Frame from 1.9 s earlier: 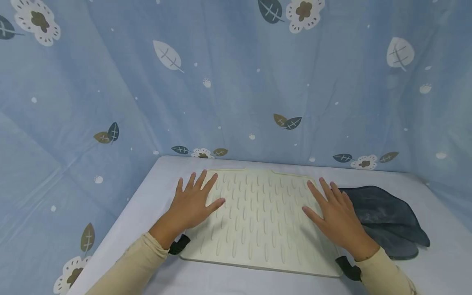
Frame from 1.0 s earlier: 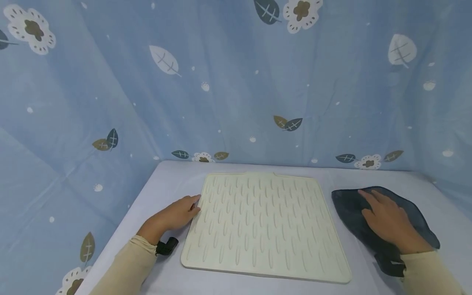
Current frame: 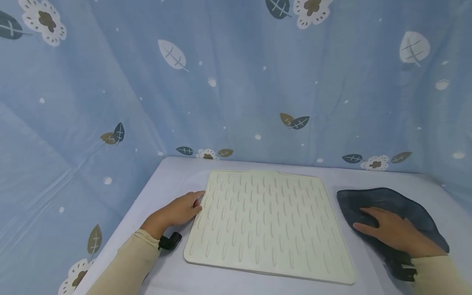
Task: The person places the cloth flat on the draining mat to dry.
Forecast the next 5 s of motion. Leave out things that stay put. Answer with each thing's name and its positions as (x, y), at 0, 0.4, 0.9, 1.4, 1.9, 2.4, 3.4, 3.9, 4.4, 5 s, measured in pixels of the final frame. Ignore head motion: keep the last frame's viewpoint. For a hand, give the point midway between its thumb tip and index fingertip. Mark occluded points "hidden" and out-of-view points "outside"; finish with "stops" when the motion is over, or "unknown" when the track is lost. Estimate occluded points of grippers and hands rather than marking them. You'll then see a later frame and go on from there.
dark gray cloth with green underside: (389, 223) (389, 223) (388, 220) (386, 216) (374, 212) (368, 204) (354, 199) (349, 198) (343, 199) (332, 201)
right hand: (361, 217) (364, 220) (375, 221) (385, 219) (383, 214) (378, 207) (363, 202) (360, 200) (358, 196) (346, 199)

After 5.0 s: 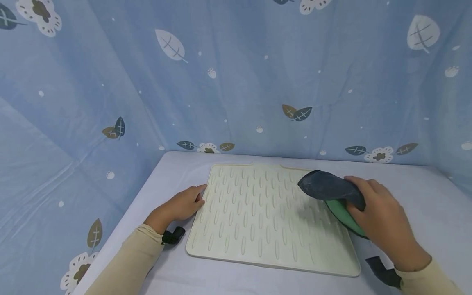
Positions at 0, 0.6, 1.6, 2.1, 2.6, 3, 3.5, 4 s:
dark gray cloth with green underside: (337, 193) (322, 192) (300, 186) (288, 185) (276, 186) (267, 189) (264, 196) (268, 201)
right hand: (350, 192) (334, 192) (312, 184) (299, 182) (285, 186) (277, 189) (272, 198) (268, 207)

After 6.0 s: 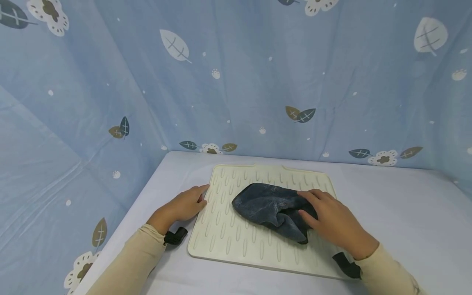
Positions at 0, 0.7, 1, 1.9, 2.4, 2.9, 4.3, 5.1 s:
dark gray cloth with green underside: (275, 210) (275, 210) (275, 210) (276, 210) (275, 209) (276, 211) (267, 200) (263, 201)
left hand: (205, 194) (205, 194) (205, 193) (230, 205) (231, 208) (234, 209) (228, 185) (227, 184)
right hand: (299, 204) (310, 218) (310, 222) (309, 222) (296, 230) (299, 247) (303, 226) (301, 227)

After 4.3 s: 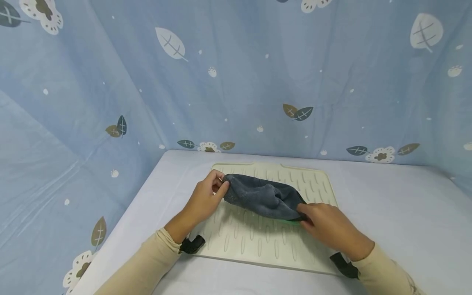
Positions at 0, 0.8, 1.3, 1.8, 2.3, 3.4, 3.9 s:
left hand: (226, 183) (225, 182) (222, 191) (219, 197) (218, 197) (221, 204) (221, 204)

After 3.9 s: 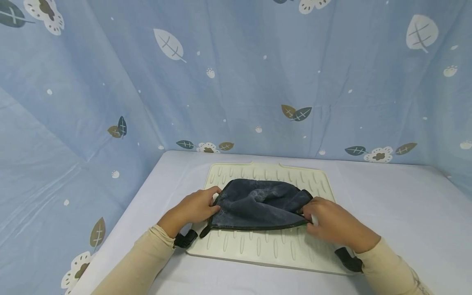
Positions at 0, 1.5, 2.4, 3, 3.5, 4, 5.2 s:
dark gray cloth with green underside: (259, 205) (258, 212) (259, 218) stops
left hand: (220, 204) (215, 207) (212, 224) (212, 225) (223, 206) (226, 205) (222, 208)
right hand: (307, 226) (292, 244) (293, 256) (293, 255) (306, 212) (309, 217) (304, 199)

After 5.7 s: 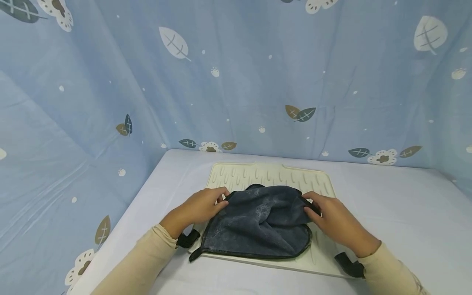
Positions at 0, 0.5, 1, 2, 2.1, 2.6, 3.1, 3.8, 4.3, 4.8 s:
left hand: (228, 203) (222, 198) (220, 202) (229, 202) (229, 202) (224, 192) (223, 195) (228, 200) (235, 192) (229, 185)
right hand: (302, 205) (311, 197) (323, 190) (314, 214) (315, 213) (319, 208) (319, 200) (315, 213) (316, 207) (319, 189)

